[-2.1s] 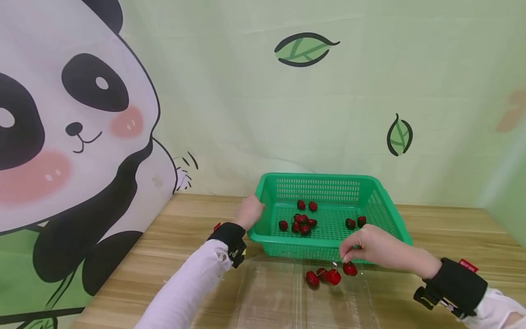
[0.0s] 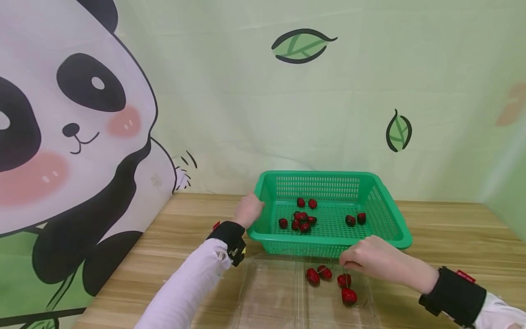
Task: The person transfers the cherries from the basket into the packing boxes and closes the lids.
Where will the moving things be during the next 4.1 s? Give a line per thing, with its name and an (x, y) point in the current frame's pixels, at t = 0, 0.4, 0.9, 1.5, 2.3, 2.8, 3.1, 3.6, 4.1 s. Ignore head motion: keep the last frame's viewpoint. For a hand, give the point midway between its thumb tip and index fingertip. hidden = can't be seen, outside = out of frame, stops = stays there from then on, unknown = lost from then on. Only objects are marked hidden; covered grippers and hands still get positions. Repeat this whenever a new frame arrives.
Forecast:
right hand: (333, 259) (333, 244) (339, 225) (340, 199) (337, 186) (339, 186) (339, 189) (341, 194) (348, 199)

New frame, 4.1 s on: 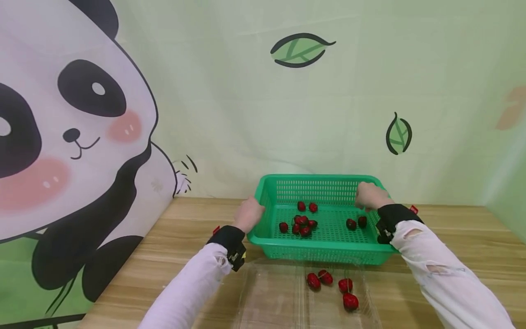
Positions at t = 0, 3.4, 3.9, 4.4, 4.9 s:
pair of red cherries: (357, 223) (351, 231) (349, 231) (346, 225) (343, 219)

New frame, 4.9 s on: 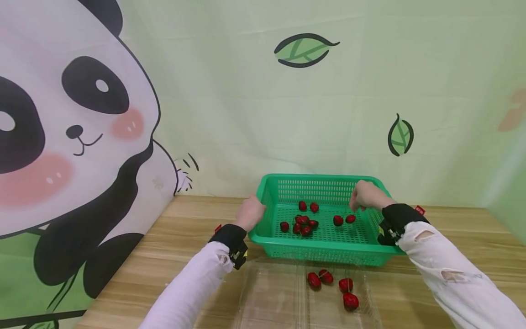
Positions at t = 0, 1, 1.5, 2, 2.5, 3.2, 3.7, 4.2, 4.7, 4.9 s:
pair of red cherries: (344, 219) (338, 204) (332, 202) (322, 205) (318, 217) (317, 237) (319, 251) (321, 264) (323, 272) (323, 274)
right hand: (341, 204) (335, 190) (329, 187) (321, 189) (318, 198) (315, 217) (315, 227) (317, 239) (318, 247) (319, 249)

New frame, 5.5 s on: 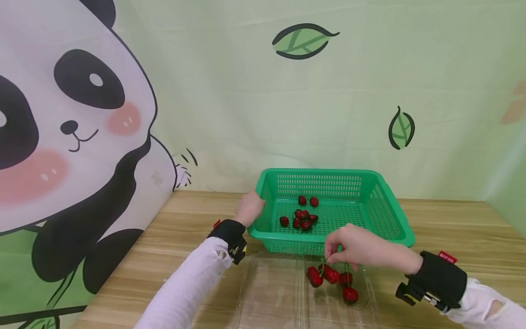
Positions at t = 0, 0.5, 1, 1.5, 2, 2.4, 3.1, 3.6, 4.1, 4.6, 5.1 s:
pair of red cherries: (324, 278) (321, 282) (321, 287) stops
right hand: (318, 255) (315, 260) (314, 265) (315, 266) (315, 266) (310, 265) (310, 241) (316, 194) (315, 178) (310, 176) (310, 184)

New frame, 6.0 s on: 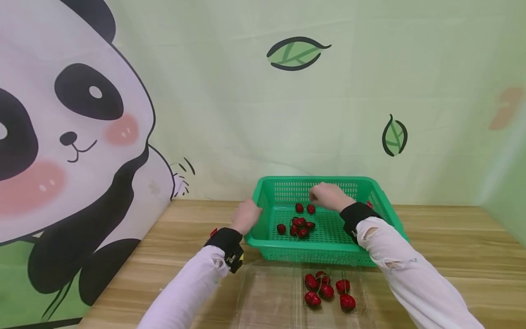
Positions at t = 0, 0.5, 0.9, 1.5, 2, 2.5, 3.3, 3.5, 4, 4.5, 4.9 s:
pair of red cherries: (305, 208) (305, 209) (309, 209) (311, 209) (315, 203) (317, 201) (322, 197) (321, 197) (316, 199) (320, 225) (325, 248)
right hand: (305, 198) (301, 202) (308, 200) (309, 194) (313, 187) (317, 185) (319, 185) (322, 186) (322, 189) (328, 209) (332, 228)

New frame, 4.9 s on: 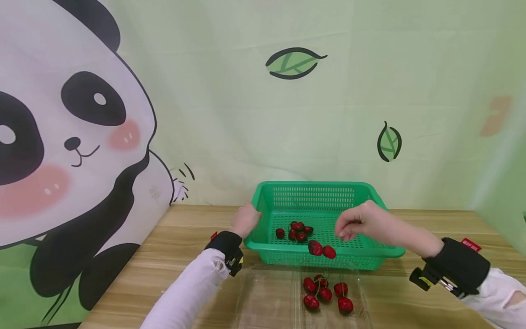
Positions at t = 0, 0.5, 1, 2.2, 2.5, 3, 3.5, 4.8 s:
pair of red cherries: (322, 249) (331, 288) (331, 305) (332, 311) (330, 319) stops
right hand: (330, 231) (333, 262) (331, 276) (329, 280) (328, 276) (350, 218) (371, 201) unknown

